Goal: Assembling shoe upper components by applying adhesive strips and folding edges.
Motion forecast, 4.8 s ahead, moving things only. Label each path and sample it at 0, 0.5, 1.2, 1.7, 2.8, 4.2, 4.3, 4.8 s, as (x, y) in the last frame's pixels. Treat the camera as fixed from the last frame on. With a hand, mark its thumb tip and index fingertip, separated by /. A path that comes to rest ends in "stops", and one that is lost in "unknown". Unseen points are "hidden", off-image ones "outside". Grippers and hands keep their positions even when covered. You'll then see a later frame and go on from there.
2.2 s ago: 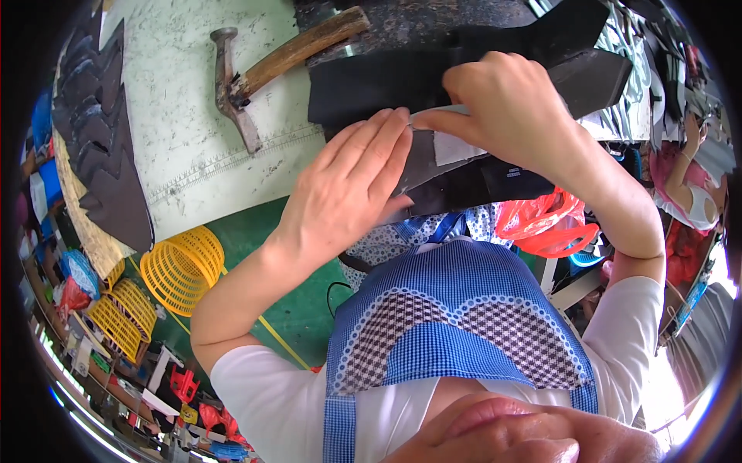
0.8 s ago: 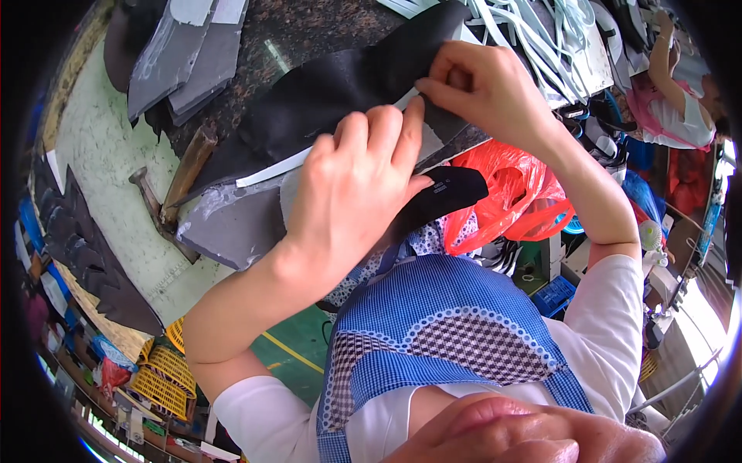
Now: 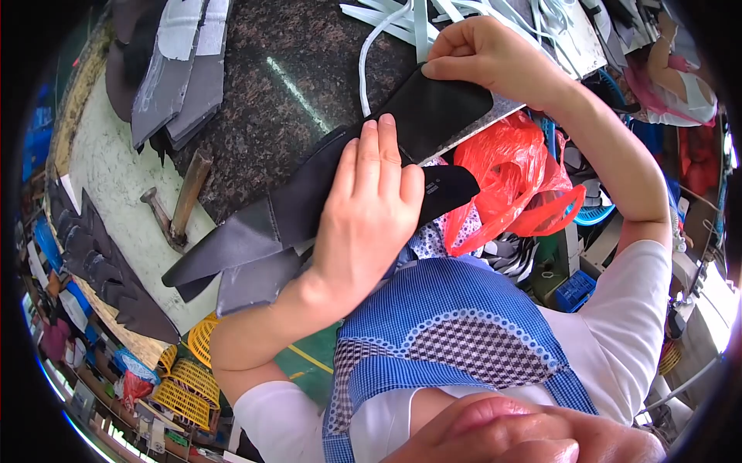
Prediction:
black and grey shoe upper: (330, 185) (312, 180) (317, 180) (318, 202) (352, 156) (385, 226) stops
black and grey shoe upper: hidden hidden hidden hidden hidden outside outside (298, 157)
left hand: (399, 179)/(387, 173) (360, 160)/(357, 170) (251, 209)/(249, 183) (257, 230)/(259, 211) (339, 231)/(345, 178) (94, 66)/(92, 55) (146, 83)/(146, 75) (303, 241)/(308, 215)
right hand: (427, 69)/(432, 70) (433, 147)/(398, 129) (333, 206)/(306, 165) (345, 202)/(292, 185) (371, 148)/(354, 142) unknown

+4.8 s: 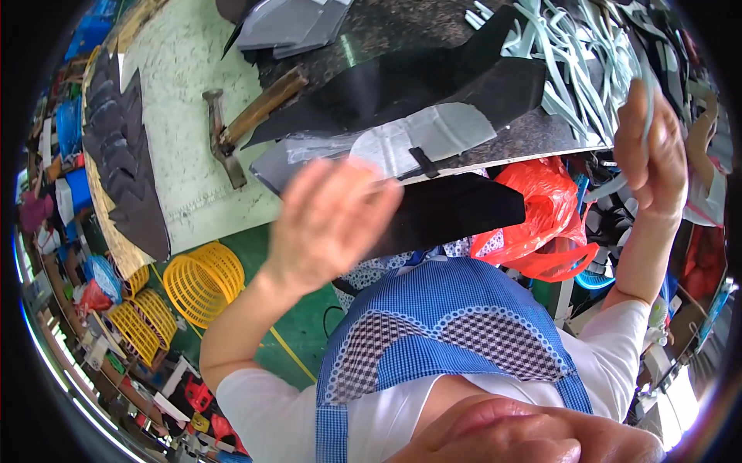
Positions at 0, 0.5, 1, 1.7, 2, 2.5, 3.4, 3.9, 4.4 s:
black and grey shoe upper: (388, 116) (384, 131) (391, 132) (389, 114) (379, 114) (383, 112) (414, 115) (380, 161) (387, 133)
pale blue adhesive strip: (647, 93) (379, 170) (403, 142) (394, 120) (384, 120) (382, 123) (436, 97) hidden hidden
left hand: (357, 194)/(377, 170) (368, 224)/(365, 191) (370, 213)/(368, 177) (396, 173)/(403, 138) (379, 175)/(392, 143) (406, 169)/(424, 109) (403, 126)/(388, 110) (443, 162)/(439, 162) (351, 139)/(351, 119)
right hand: (652, 100)/(621, 106) (389, 163)/(395, 160) (430, 126)/(446, 121) (464, 87)/(476, 77) (460, 96)/(469, 90) (484, 92)/(490, 88) (490, 91)/(481, 71) (496, 94)/(486, 73) (464, 117)/(449, 104)

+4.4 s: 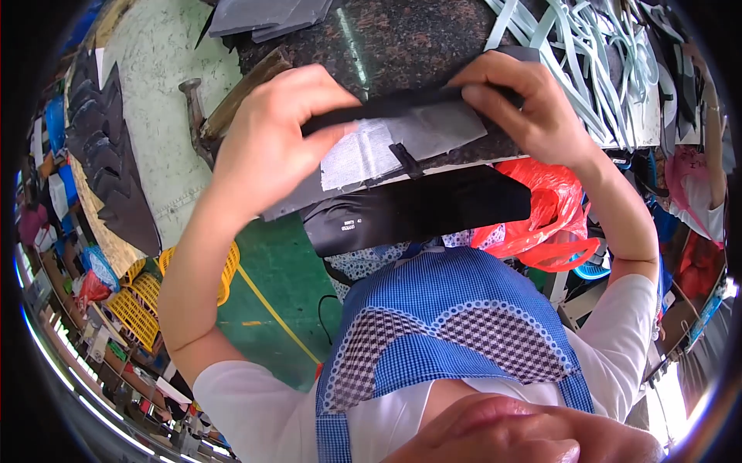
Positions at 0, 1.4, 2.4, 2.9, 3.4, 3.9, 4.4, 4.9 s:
black and grey shoe upper: (388, 122) (351, 132) (354, 133) (361, 150) (368, 145) (395, 132) (415, 202) (429, 205)
left hand: (348, 127)/(347, 105) (304, 163)/(293, 154) (283, 142)/(243, 86) (283, 160)/(300, 139) (283, 206)/(302, 142) (358, 213)/(392, 150) (276, 51)/(271, 33) unknown
right hand: (475, 107)/(459, 91) (343, 116)/(346, 105) (356, 141)/(351, 116) (406, 168)/(351, 136) (437, 175)/(408, 150) (453, 176)/(420, 144) (426, 238)/(427, 231) (582, 126)/(578, 108)

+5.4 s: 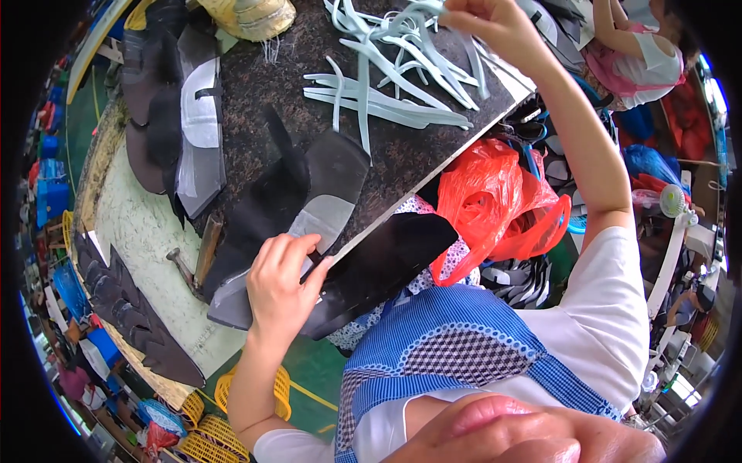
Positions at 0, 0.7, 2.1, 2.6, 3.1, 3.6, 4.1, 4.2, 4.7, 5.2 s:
black and grey shoe upper: (284, 226) (283, 228) (283, 228) (289, 213) (315, 208) (319, 214) (324, 210) (323, 216) (303, 212) (321, 198)
pale blue adhesive strip: (423, 14) (484, 30) hidden outside (312, 262) (302, 251) (311, 216) (310, 217) (291, 225) (256, 260)
pale blue adhesive strip: hidden (450, 21) (214, 79) hidden hidden hidden hidden hidden hidden hidden
left hand: (327, 261)/(316, 239) (459, 34)/(444, 36) (215, 33)/(248, 18) (291, 300)/(288, 281) (322, 300)/(311, 281) (316, 303)/(308, 285) (362, 273)/(321, 231) (354, 261)/(321, 223) (340, 245)/(315, 202) (348, 201)/(310, 164)
right hand: (448, 21)/(446, 19) (484, 8)/(484, 11) outside (483, 14)/(432, 14) (313, 252)/(321, 252) (310, 241)/(318, 218) (322, 172)/(325, 150) (316, 167)/(319, 147) (341, 150)/(349, 142) (359, 158)/(336, 136)

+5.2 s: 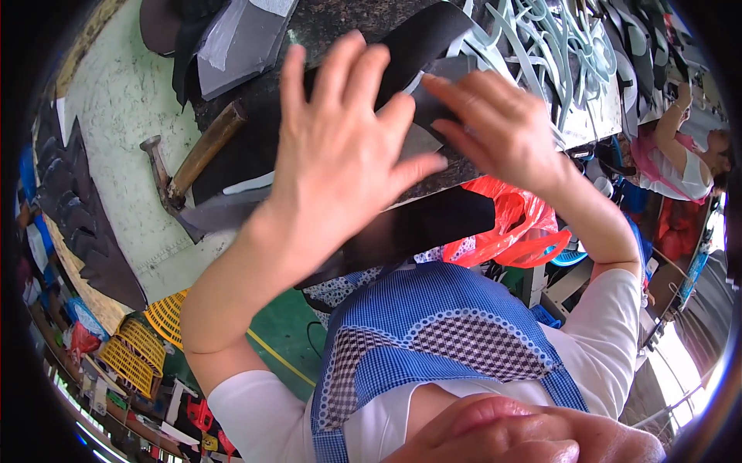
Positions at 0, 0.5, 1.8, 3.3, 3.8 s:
black and grey shoe upper: (359, 127) (384, 156) (329, 187) (327, 194) (330, 186)
left hand: (417, 151)/(394, 89) (381, 161)/(372, 161) (264, 214)/(266, 180) (250, 252)/(251, 227) (285, 221)/(258, 197)
right hand: (447, 111)/(441, 76) (460, 25)/(445, 62) (378, 191)/(361, 158) (368, 204)/(370, 177) (310, 184)/(314, 174)

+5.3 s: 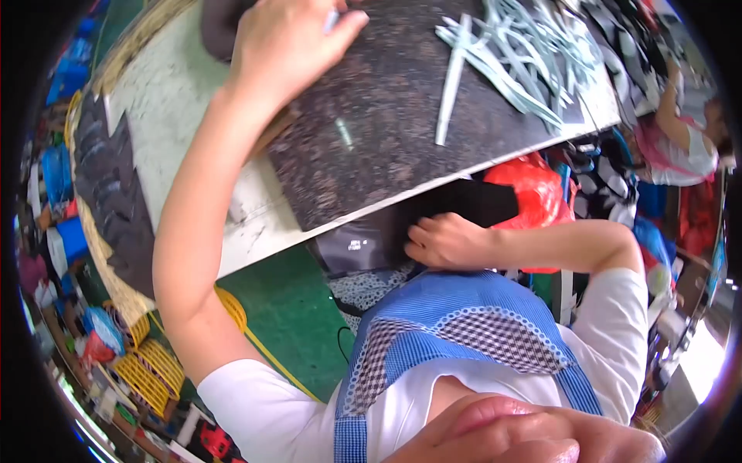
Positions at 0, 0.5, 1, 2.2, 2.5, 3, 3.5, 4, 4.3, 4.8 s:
black and grey shoe upper: (412, 229) (429, 224) stops
black and grey shoe upper: hidden (261, 21) (405, 108) (387, 153) (389, 154) (393, 150) (390, 134) (385, 128) (382, 128) (389, 126)
pale blue adhesive strip: hidden hidden hidden (390, 169) (403, 153) (402, 150) (379, 145) (353, 148) (359, 148) (343, 150)
left hand: (361, 36)/(351, 14) outside (397, 137)/(404, 126) (364, 225)/(372, 202) (382, 225)/(368, 176) (419, 183)/(421, 146) (448, 182)/(439, 135) (418, 142)/(447, 110) (433, 138)/(445, 114) (427, 129)/(444, 108)
right hand: (432, 262)/(430, 251) (459, 110)/(435, 93) (650, 18)/(643, 9) (369, 177)/(395, 162) (431, 136)/(442, 135) (457, 112)/(467, 100) (467, 106)/(477, 99) (487, 64)/(495, 63) (449, 87)/(445, 78) (511, 171)/(506, 147)

